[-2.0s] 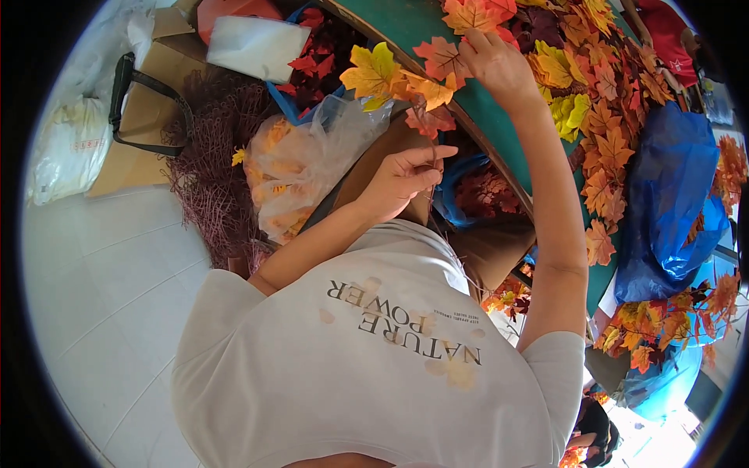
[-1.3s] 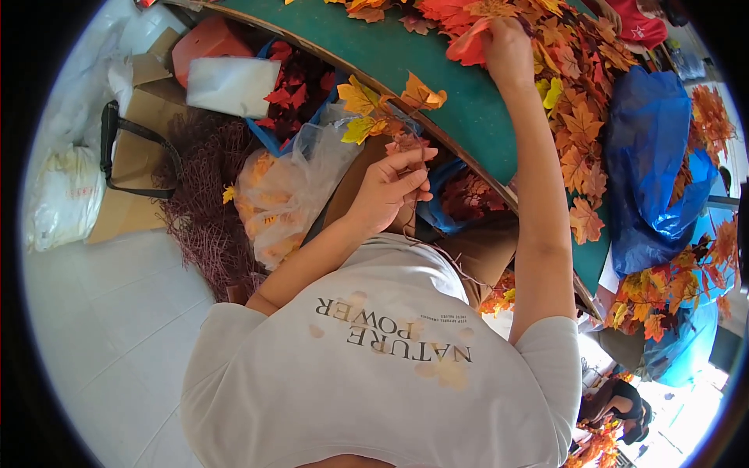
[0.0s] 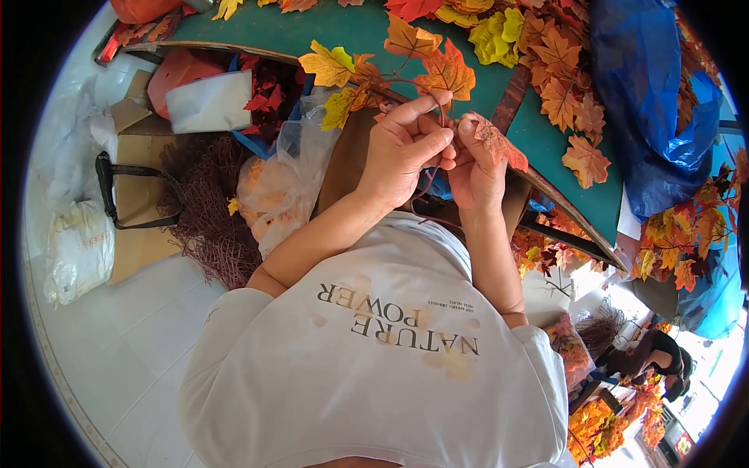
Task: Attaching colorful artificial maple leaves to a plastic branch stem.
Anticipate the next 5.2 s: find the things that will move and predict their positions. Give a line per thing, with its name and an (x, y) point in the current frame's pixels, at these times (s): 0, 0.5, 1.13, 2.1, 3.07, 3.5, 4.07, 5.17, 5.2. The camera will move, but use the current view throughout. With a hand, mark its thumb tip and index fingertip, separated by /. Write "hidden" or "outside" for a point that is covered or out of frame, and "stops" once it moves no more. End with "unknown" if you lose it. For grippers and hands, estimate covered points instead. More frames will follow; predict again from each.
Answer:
branch stem with maple leaves: (406, 85) (404, 88) (400, 89) (402, 86) (400, 90) (400, 92) (430, 109) (464, 131) (464, 131)
red-orange maple leaf sprig: (468, 108) (466, 110) (455, 130) (452, 125) (458, 133) (455, 135) (476, 160) (489, 175) (489, 176)
left hand: (447, 133)/(444, 95) (447, 133)/(445, 96) (432, 135)/(435, 99) (439, 142)/(443, 104) (437, 147)/(444, 110) (440, 150)/(446, 114) (456, 168)/(469, 135) (481, 189)/(485, 159) (480, 189)/(485, 160)
right hand: (471, 123)/(466, 118) (467, 125)/(464, 119) (438, 138)/(442, 137) (461, 137)/(455, 127) (471, 144)/(463, 136) (472, 144)/(461, 136) (457, 165)/(459, 171) (497, 191)/(489, 178) (499, 192)/(491, 179)

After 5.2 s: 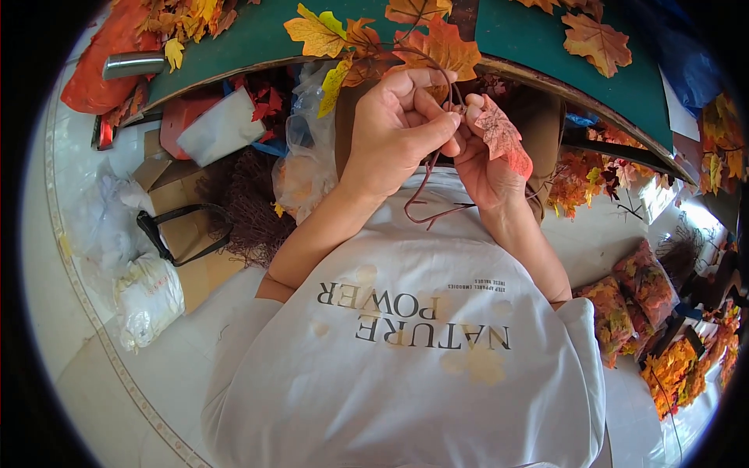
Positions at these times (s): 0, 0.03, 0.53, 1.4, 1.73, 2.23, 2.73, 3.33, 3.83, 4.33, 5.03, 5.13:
branch stem with maple leaves: (404, 56) (404, 56) (395, 57) (375, 69) (376, 65) (388, 59) (391, 58) (391, 56) (378, 66) (365, 66) (303, 85) (301, 102)
red-orange maple leaf sprig: (470, 96) (471, 96) (479, 118) (478, 108) (496, 97) (508, 99) (505, 99) (506, 103) (495, 123) (490, 122) (362, 64) (346, 68)
left hand: (455, 116)/(452, 78) (455, 116)/(452, 79) (454, 109)/(454, 85) (439, 120)/(444, 106) (445, 112)/(446, 89) (451, 110)/(452, 80) (450, 107)/(452, 80) (451, 108)/(453, 80) (438, 115)/(439, 105) (427, 116)/(430, 109) (363, 116)/(364, 99) (351, 117)/(358, 108)
right hand: (488, 112)/(474, 99) (491, 112)/(475, 99) (465, 130)/(461, 109) (454, 122)/(460, 87) (459, 121)/(454, 110) (477, 108)/(467, 97) (476, 106)/(467, 96) (470, 115)/(476, 94) (483, 118)/(472, 100) (492, 113)/(467, 93) (369, 86)/(368, 74) (358, 104)/(356, 88)

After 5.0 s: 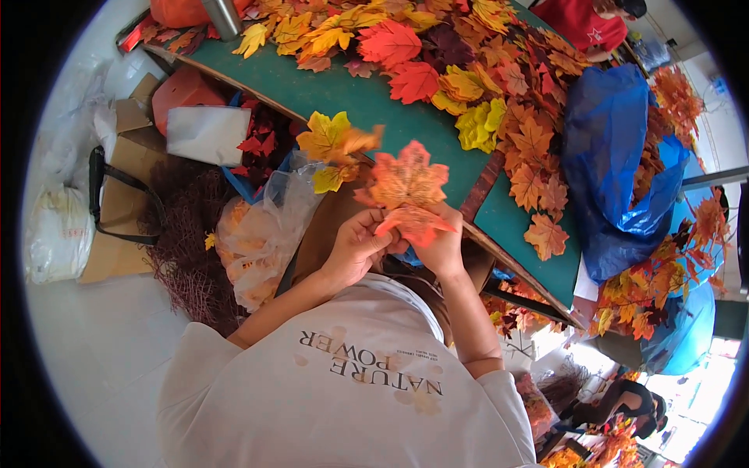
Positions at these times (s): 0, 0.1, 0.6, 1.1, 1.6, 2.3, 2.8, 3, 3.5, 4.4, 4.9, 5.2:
branch stem with maple leaves: (360, 181) (345, 190) (339, 191) (332, 189) (322, 185) (332, 177) (389, 159) (391, 153) (390, 152) (371, 142) (384, 163) (394, 165)
red-orange maple leaf sprig: (410, 197) (392, 188) (348, 173) (348, 177) (341, 171) (341, 154) (394, 134) (399, 134) (403, 135) (380, 139) (393, 160) (399, 164)
yellow maple leaf sprig: hidden hidden hidden hidden (357, 23) (448, 56) (470, 142) (459, 149) (470, 154) (526, 65) (451, 186) (460, 187)
left hand: (391, 233)/(395, 219) (378, 226)/(383, 221) (351, 230)/(364, 210) (349, 221)/(357, 219) (347, 215)/(356, 211) (380, 211)/(387, 177) (435, 188)/(438, 157) (433, 184)/(440, 154) (432, 186)/(437, 156) (404, 184)/(411, 154) (430, 203)/(436, 175) (437, 218)/(443, 187)
right hand: (405, 214)/(409, 205) (386, 219)/(389, 206) (476, 83)/(476, 75) (339, 44)/(338, 29) (359, 19)/(363, 19) (453, 62)/(452, 58) (475, 159)/(471, 151) (457, 171)/(453, 158) (458, 169)/(460, 160) (518, 81)/(513, 82) (444, 205)/(442, 194) (449, 214)/(451, 208)

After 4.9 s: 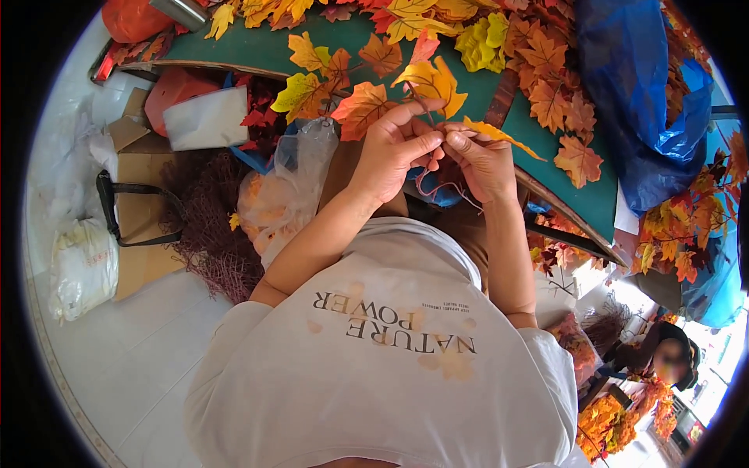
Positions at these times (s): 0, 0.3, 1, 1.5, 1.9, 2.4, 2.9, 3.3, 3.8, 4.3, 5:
branch stem with maple leaves: (377, 99) (387, 98) (415, 107) (416, 106) (417, 107) (413, 104) (410, 102) (406, 101) (394, 99) (378, 108) (377, 114)
red-orange maple leaf sprig: (386, 94) (393, 96) (429, 103) (429, 104) (434, 105) (429, 104) (432, 103) (425, 100) (416, 95) (393, 109) (389, 111)
yellow maple leaf sprig: (459, 111) (469, 111) (500, 145) (495, 146) (494, 146) (495, 147) (492, 153) (479, 161) (472, 158) (454, 163) (476, 145)
left hand: (438, 133)/(440, 102) (447, 149)/(450, 114) (471, 162)/(469, 121) (470, 161)/(469, 127) (473, 164)/(474, 129) (468, 161)/(468, 132) (465, 161)/(469, 134) (461, 160)/(468, 137) (445, 164)/(448, 138) (433, 167)/(437, 152) (441, 161)/(448, 139)
right hand: (455, 134)/(451, 123) (462, 143)/(464, 136) (487, 149)/(478, 151) (484, 152)/(478, 147) (482, 155)/(479, 150) (485, 156)/(478, 150) (485, 158)/(477, 151) (477, 159)/(476, 148) (462, 155)/(468, 146) (439, 166)/(449, 152) (452, 158)/(462, 147)

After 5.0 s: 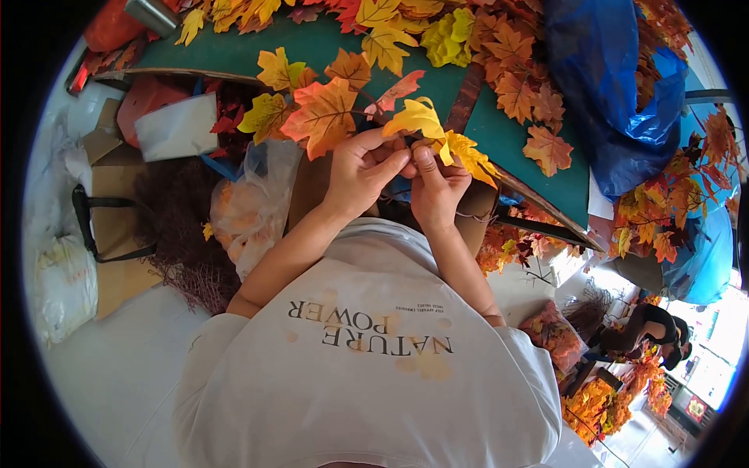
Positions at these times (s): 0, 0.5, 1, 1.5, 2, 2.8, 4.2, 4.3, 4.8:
branch stem with maple leaves: (342, 111) (343, 110) (350, 115) (353, 113) (375, 113) (380, 120) (354, 107) (353, 103) (335, 107)
red-orange maple leaf sprig: (353, 108) (357, 107) (366, 108) (374, 106) (391, 103) (392, 114) (370, 98) (366, 94) (322, 63)
yellow maple leaf sprig: (442, 138) (431, 143) (431, 137) (417, 138) (454, 136) (455, 142) (430, 144) (409, 135) (391, 113)
left hand: (408, 155)/(413, 132) (405, 150)/(408, 130) (407, 154)/(413, 133) (405, 144)/(410, 149) (419, 155)/(427, 135) (430, 162)/(433, 137) (406, 153)/(412, 138) (390, 154)/(396, 139) (377, 120)/(387, 115)
right hand: (418, 151)/(428, 140) (431, 147)/(425, 135) (426, 145)/(421, 140) (415, 158)/(412, 155) (447, 152)/(442, 148) (446, 158)/(439, 154) (423, 165)/(426, 147) (432, 152)/(431, 133) (541, 60)/(543, 56)

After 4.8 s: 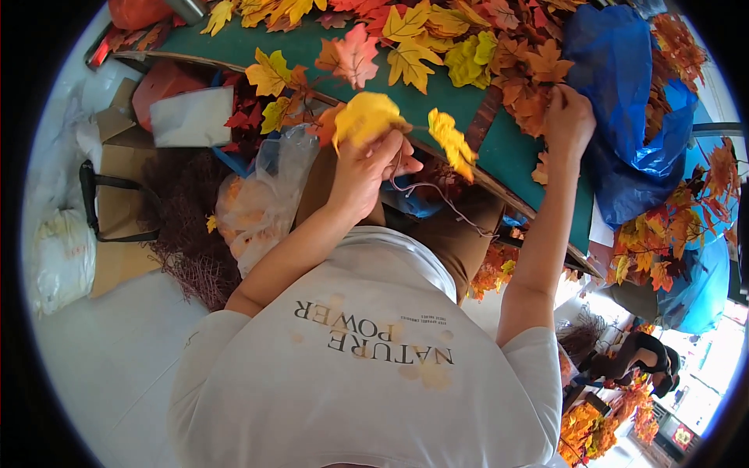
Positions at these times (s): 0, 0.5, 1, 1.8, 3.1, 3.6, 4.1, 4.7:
branch stem with maple leaves: (357, 117) (371, 118) (378, 114) (281, 161) (366, 141) (350, 137) (353, 134) (360, 134)
red-orange maple leaf sprig: (349, 73) (376, 74) (380, 73) (273, 137) hidden hidden hidden hidden
yellow maple leaf sprig: (410, 129) (418, 127) (418, 115) (269, 178) (381, 119) (363, 115) (378, 119) (387, 126)
orange maple leaf sprig: (541, 61) (560, 81) (547, 81) (559, 60) (545, 157) (428, 146) (421, 151) (420, 155)
left hand: (396, 135)/(406, 130) (418, 160)/(426, 143) (421, 155)/(430, 132) (304, 174)/(298, 163) (393, 172)/(401, 141) (385, 162)/(389, 134) (395, 168)/(390, 129) (403, 171)/(396, 131)
right hand: (556, 88)/(558, 84) (570, 88)/(570, 86) (563, 103)/(563, 97) (558, 88)/(556, 82) (547, 156)/(549, 149) (426, 158)/(425, 153) (422, 160)/(422, 156) (420, 165)/(418, 151)

